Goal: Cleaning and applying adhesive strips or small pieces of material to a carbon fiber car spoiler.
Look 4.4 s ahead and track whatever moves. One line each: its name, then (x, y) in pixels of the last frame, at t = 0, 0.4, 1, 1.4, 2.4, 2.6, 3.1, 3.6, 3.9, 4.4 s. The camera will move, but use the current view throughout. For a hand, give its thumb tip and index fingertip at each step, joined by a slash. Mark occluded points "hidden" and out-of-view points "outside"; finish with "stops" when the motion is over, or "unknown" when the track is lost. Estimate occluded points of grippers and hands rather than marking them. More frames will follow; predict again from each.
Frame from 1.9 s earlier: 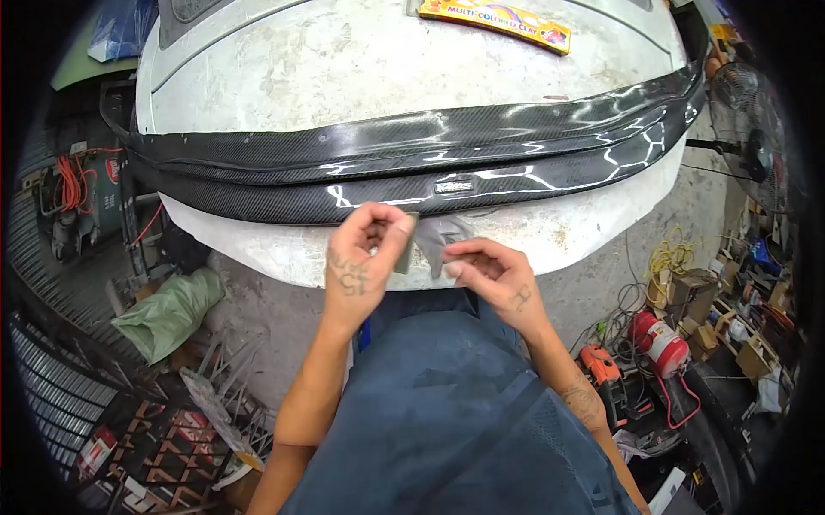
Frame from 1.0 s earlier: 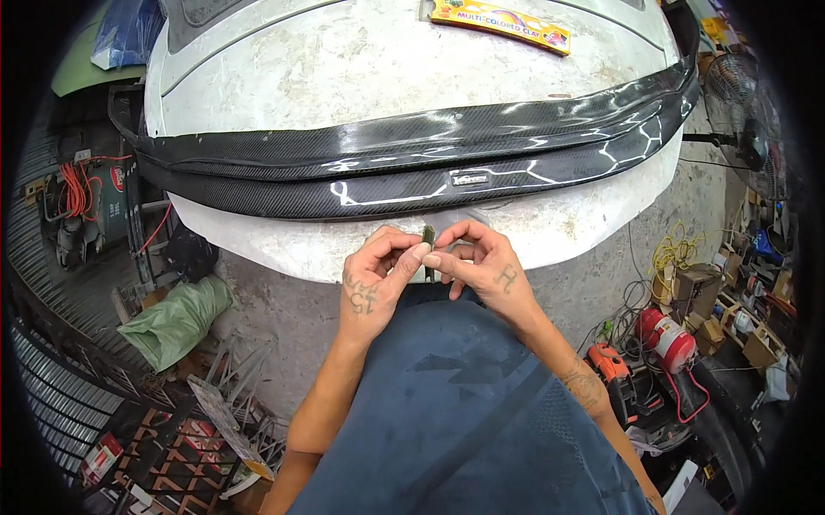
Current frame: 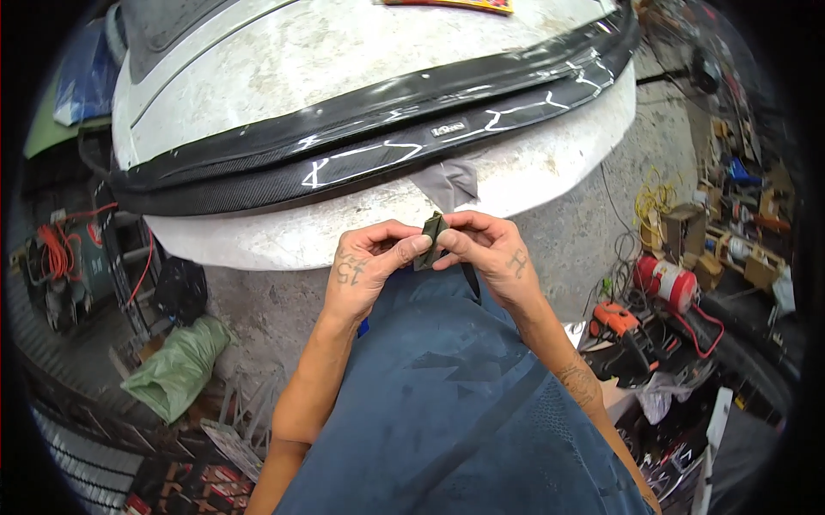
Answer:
dark green sandpaper piece: (431, 241) (448, 281) (504, 357) (442, 389) (267, 468) (256, 466) (279, 466) (359, 492) (384, 494) (422, 505)
left hand: (422, 239)/(426, 237) (435, 271)/(435, 272) (494, 355)/(489, 353) (442, 408)/(435, 396) (268, 471)/(266, 461) (260, 469)/(254, 459) (289, 471)/(282, 466) (360, 497)/(356, 488) (387, 501)/(385, 496) (426, 510)/(426, 504)
right hand: (445, 233)/(435, 220) (473, 274)/(464, 271) (514, 362)/(507, 352) (454, 381)/(450, 374) (263, 475)/(263, 463) (250, 474)/(251, 462) (270, 471)/(277, 467) (353, 498)/(353, 493) (381, 496)/(381, 487) (425, 508)/(426, 498)

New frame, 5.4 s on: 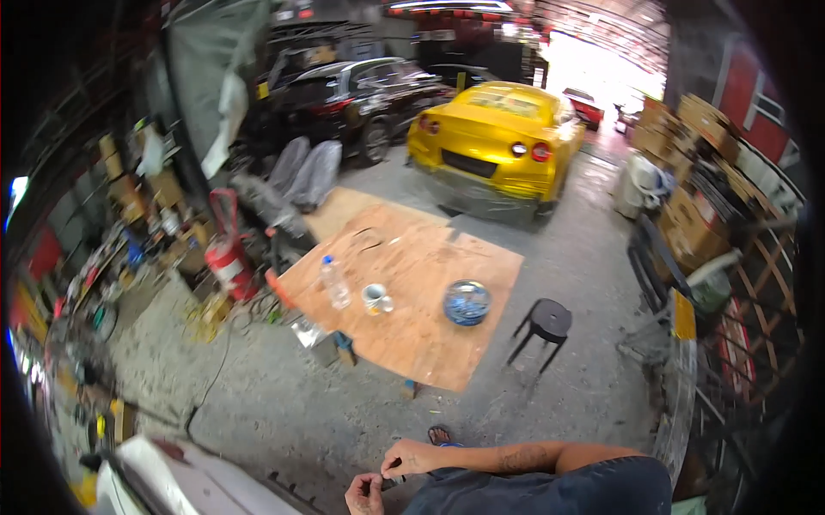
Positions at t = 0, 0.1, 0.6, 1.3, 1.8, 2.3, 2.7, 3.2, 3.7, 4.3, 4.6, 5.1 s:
dark green sandpaper piece: (388, 483) (368, 490) (290, 495) (198, 479) (192, 498) (178, 505) (175, 493) (173, 487) (164, 479) (196, 503) (220, 512) outside
left hand: (384, 476)/(385, 476) (363, 488)/(365, 489) (286, 499)/(289, 500) (199, 478)/(207, 480) (191, 498)/(197, 500) (177, 506)/(183, 507) (173, 495)/(178, 496) (171, 487)/(169, 488) (167, 484)/(161, 482) (195, 502)/(197, 507) (220, 513)/outside outside
right hand: (390, 477)/(389, 472) (373, 487)/(371, 483) (293, 490)/(296, 490) (202, 468)/(204, 470) (187, 490)/(194, 494) (173, 500)/(180, 503) (167, 489)/(174, 493) (171, 482)/(176, 487) (156, 470)/(162, 479) (195, 496)/(198, 505) (218, 505)/(219, 511) outside

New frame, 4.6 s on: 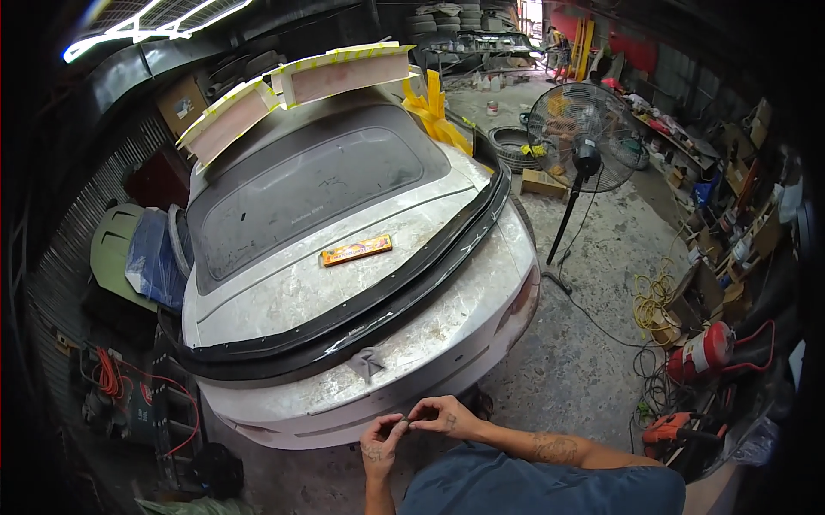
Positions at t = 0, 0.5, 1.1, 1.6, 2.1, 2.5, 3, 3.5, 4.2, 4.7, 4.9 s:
dark green sandpaper piece: (405, 421) (380, 441) (338, 415) (330, 384) (339, 370) (339, 361) (342, 341) (350, 343) (354, 338) (351, 338) (339, 338)
left hand: (403, 423)/(400, 417) (375, 443)/(375, 438) (334, 417)/(333, 416) (325, 384)/(327, 385) (336, 367)/(337, 367) (333, 355)/(338, 356) (340, 347)/(337, 340) (349, 352)/(348, 340) (347, 352)/(353, 343) (348, 349)/(352, 343) (339, 344)/(341, 340)
right hand: (413, 427)/(408, 416) (387, 443)/(384, 437) (342, 414)/(341, 406) (332, 380)/(329, 375) (344, 367)/(343, 367) (345, 362)/(346, 364) (377, 341)/(378, 351) (369, 328)/(370, 352) (370, 323)/(370, 342) unknown

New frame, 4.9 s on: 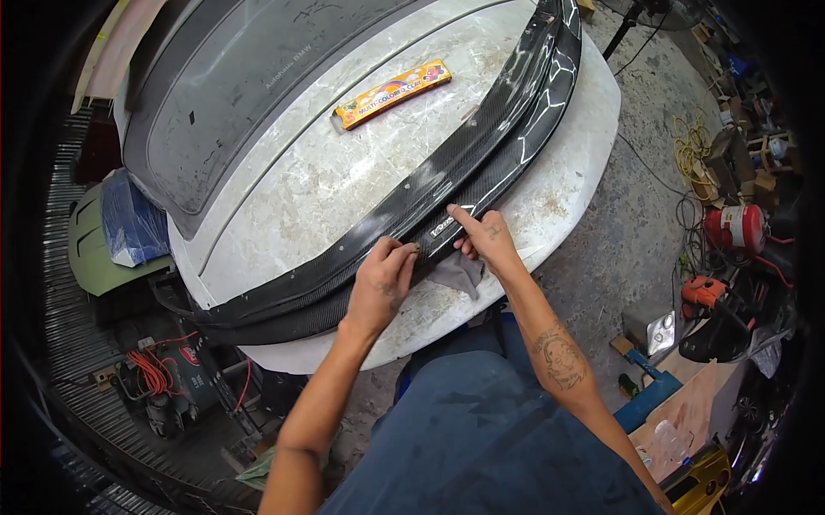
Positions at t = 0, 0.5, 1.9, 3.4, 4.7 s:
dark green sandpaper piece: (415, 248) (433, 242) (452, 226) (456, 220) hidden
left hand: (418, 258)/(420, 251) (434, 253)/(437, 244) (449, 236)/(452, 230) (451, 234)/(455, 227) (442, 238)/(444, 231)
right hand: (451, 206)/(459, 237) (449, 207)/(456, 236) (468, 190)/(459, 233) stops

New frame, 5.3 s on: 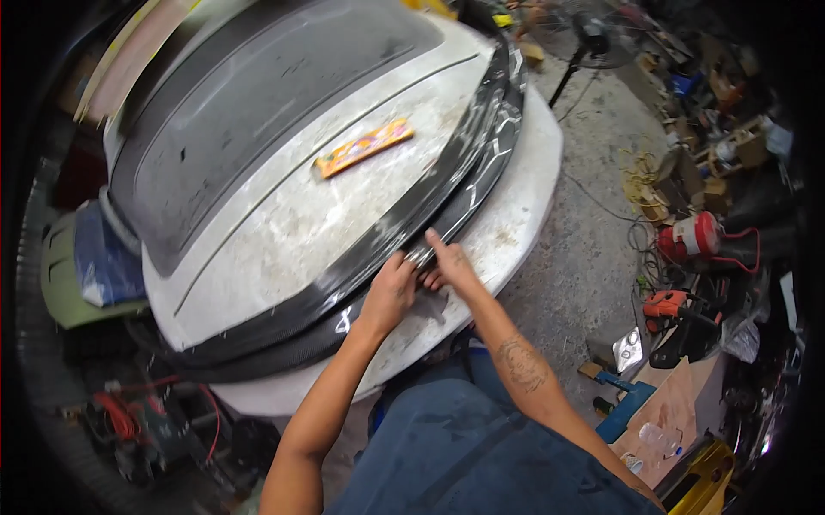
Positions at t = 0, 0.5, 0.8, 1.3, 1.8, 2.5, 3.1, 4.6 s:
dark green sandpaper piece: hidden hidden hidden (391, 291) (415, 265) (413, 265) (380, 288) (402, 284)
left hand: (417, 270)/(417, 266) (415, 265)/(418, 260) (412, 270)/(412, 265) (389, 296)/(385, 294) (413, 273)/(410, 266) (412, 271)/(411, 263) (390, 288)/(389, 287) (391, 279)/(394, 288)
right hand: (429, 229)/(423, 267) (423, 228)/(417, 265) (417, 238)/(413, 275) (425, 230)/(418, 269) (423, 239)/(415, 273) (420, 241)/(416, 277) (420, 239)/(413, 273) (410, 262)/(412, 275)

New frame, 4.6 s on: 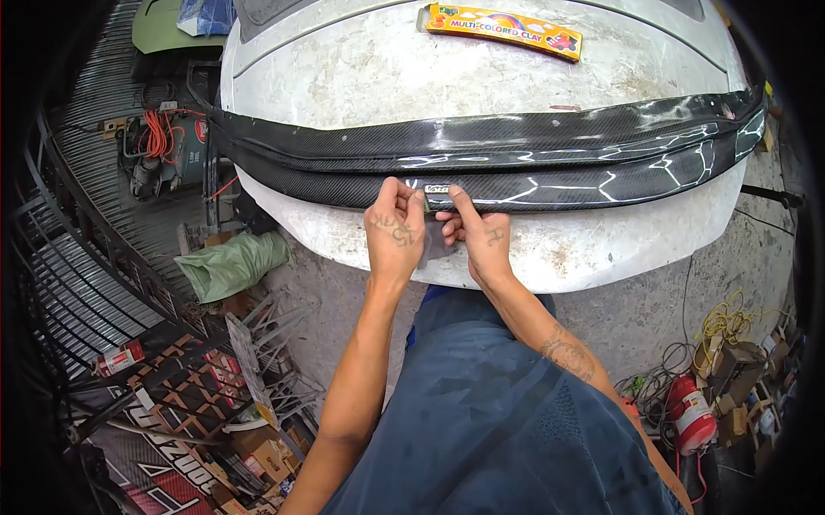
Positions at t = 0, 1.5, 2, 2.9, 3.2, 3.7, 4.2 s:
dark green sandpaper piece: (424, 202) (424, 193) (420, 194) (421, 184) (422, 185) (361, 214) (335, 215)
grey cloth: (436, 245) (436, 245) (436, 245) (436, 245) (436, 245) (436, 245) (490, 205)
left hand: (418, 189)/(414, 200) (416, 187)/(416, 195) (415, 185)/(414, 193) (417, 184)/(417, 185) (417, 183)/(418, 184) (356, 205)/(359, 206) (332, 205)/(334, 205)
right hand: (456, 188)/(448, 199) (454, 188)/(446, 202) (453, 189)/(445, 202) (454, 186)/(446, 200) (455, 188)/(447, 201) (450, 215)/(457, 222) (497, 242)/(505, 247)

